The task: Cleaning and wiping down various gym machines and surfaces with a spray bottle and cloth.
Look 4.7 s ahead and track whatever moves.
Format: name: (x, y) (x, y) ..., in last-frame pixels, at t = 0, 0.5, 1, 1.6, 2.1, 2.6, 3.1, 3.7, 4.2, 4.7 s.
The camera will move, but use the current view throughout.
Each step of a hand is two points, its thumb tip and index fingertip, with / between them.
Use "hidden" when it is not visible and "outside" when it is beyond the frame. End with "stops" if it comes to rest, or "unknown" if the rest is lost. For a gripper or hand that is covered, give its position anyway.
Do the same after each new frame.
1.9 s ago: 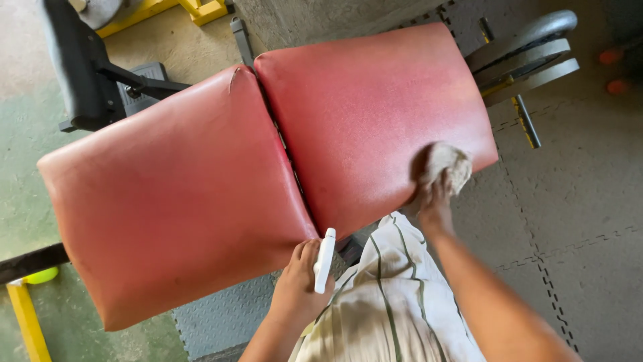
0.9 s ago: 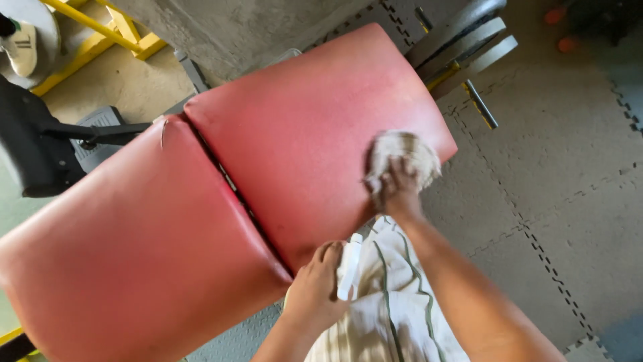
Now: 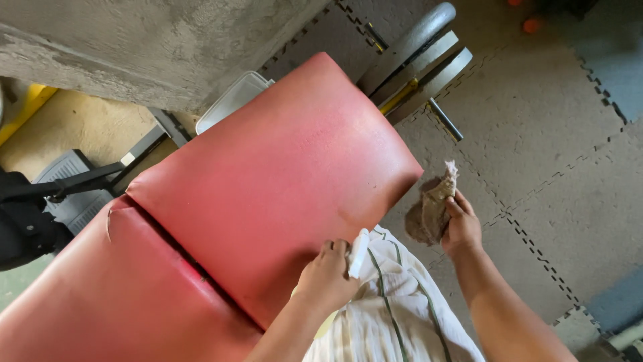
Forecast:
round off-white cleaning cloth: (432, 207) (447, 205) (356, 217) (416, 159) (367, 195) (383, 133) (361, 142) (391, 132) (400, 151) (397, 166)
yellow spray bottle with white trigger head: (355, 258) (376, 253) (325, 237) (332, 249) (331, 252) (337, 249) (340, 246) (340, 240) (340, 201) (321, 186)
left hand: (353, 278)/(344, 252) (378, 272)/(364, 245) (335, 226)/(320, 195) (332, 233)/(328, 205) (330, 234)/(330, 210) (338, 233)/(333, 207) (343, 229)/(338, 206) (342, 231)/(335, 203) (345, 207)/(328, 183) (329, 183)/(313, 152)
right hand: (449, 198)/(447, 186) (461, 201)/(462, 191) (335, 267)/(329, 242) (407, 165)/(416, 150) (357, 233)/(347, 211) (368, 153)/(371, 132) (352, 177)/(342, 156) (386, 154)/(384, 136) (397, 174)/(391, 157) (387, 196)/(380, 175)

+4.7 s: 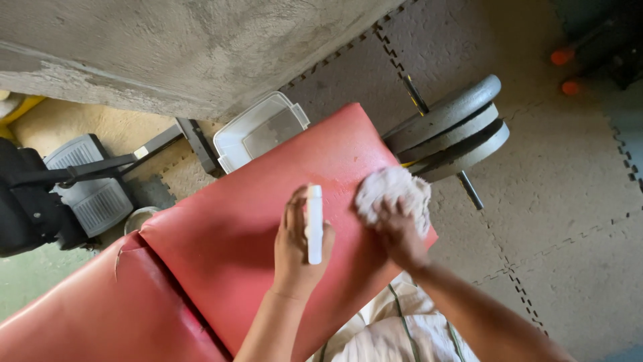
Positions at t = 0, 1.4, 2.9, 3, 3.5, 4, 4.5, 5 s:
round off-white cleaning cloth: (394, 199) (361, 159) (361, 267) (354, 272) (310, 177) (224, 221) (277, 230) (248, 251)
yellow spray bottle with white trigger head: (314, 226) (310, 227) (251, 268) (216, 293) outside outside outside outside
left hand: (323, 223)/(310, 190) (313, 215)/(302, 186) (273, 262)/(257, 224) (232, 274)/(207, 250) (105, 361)/(54, 340) (120, 349)/(74, 332) (109, 352)/(61, 338) outside
right hand: (380, 228)/(376, 206) (343, 185)/(338, 159) (337, 323)/(319, 299) (325, 335)/(304, 311) (249, 214)/(244, 195) (142, 295)/(129, 264) (223, 302)/(201, 275) (184, 350)/(169, 315)

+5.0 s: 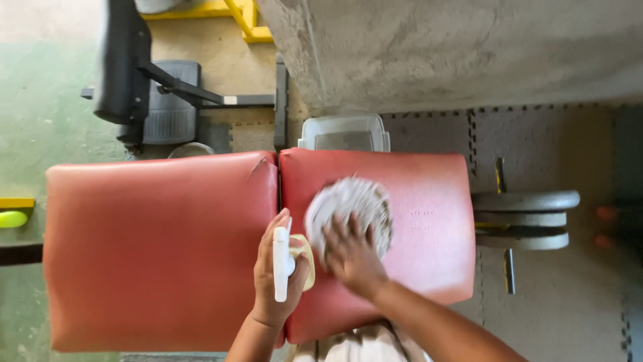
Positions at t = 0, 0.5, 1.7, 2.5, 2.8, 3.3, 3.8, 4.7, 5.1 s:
round off-white cleaning cloth: (349, 216) (328, 253) stops
yellow spray bottle with white trigger head: (287, 262) (294, 316) outside outside outside (237, 353) outside outside outside
left hand: (301, 256)/(286, 222) (311, 317)/(310, 271) outside outside outside (253, 351)/(271, 313) outside/(278, 318) outside/(293, 357) outside/(288, 361)
right hand: (328, 256)/(326, 225) (366, 280)/(357, 267) outside outside outside outside/(327, 349) (330, 361)/(329, 340) (307, 350)/(305, 350) (293, 360)/(290, 355)

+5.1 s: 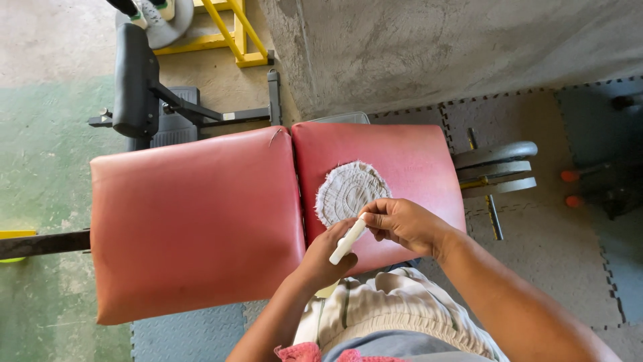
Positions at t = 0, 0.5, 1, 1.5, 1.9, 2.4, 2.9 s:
round off-white cleaning cloth: (353, 193) (353, 193) (357, 190) (414, 210) (359, 189) (407, 187) (421, 189)
yellow spray bottle with white trigger head: (342, 251) (306, 253) (300, 254) (313, 245) (345, 220) (383, 184) (393, 162)
left hand: (353, 260)/(360, 222) (317, 250)/(315, 228) (312, 253)/(308, 225) (325, 248)/(325, 218) (355, 228)/(358, 193) (392, 180)/(389, 155) (396, 161)/(394, 132)
right hand: (366, 214)/(360, 218) (368, 208)/(367, 203) (352, 212)/(350, 194) (390, 226)/(400, 208) (353, 226)/(349, 207) (413, 205)/(402, 184) (421, 205)/(413, 184)

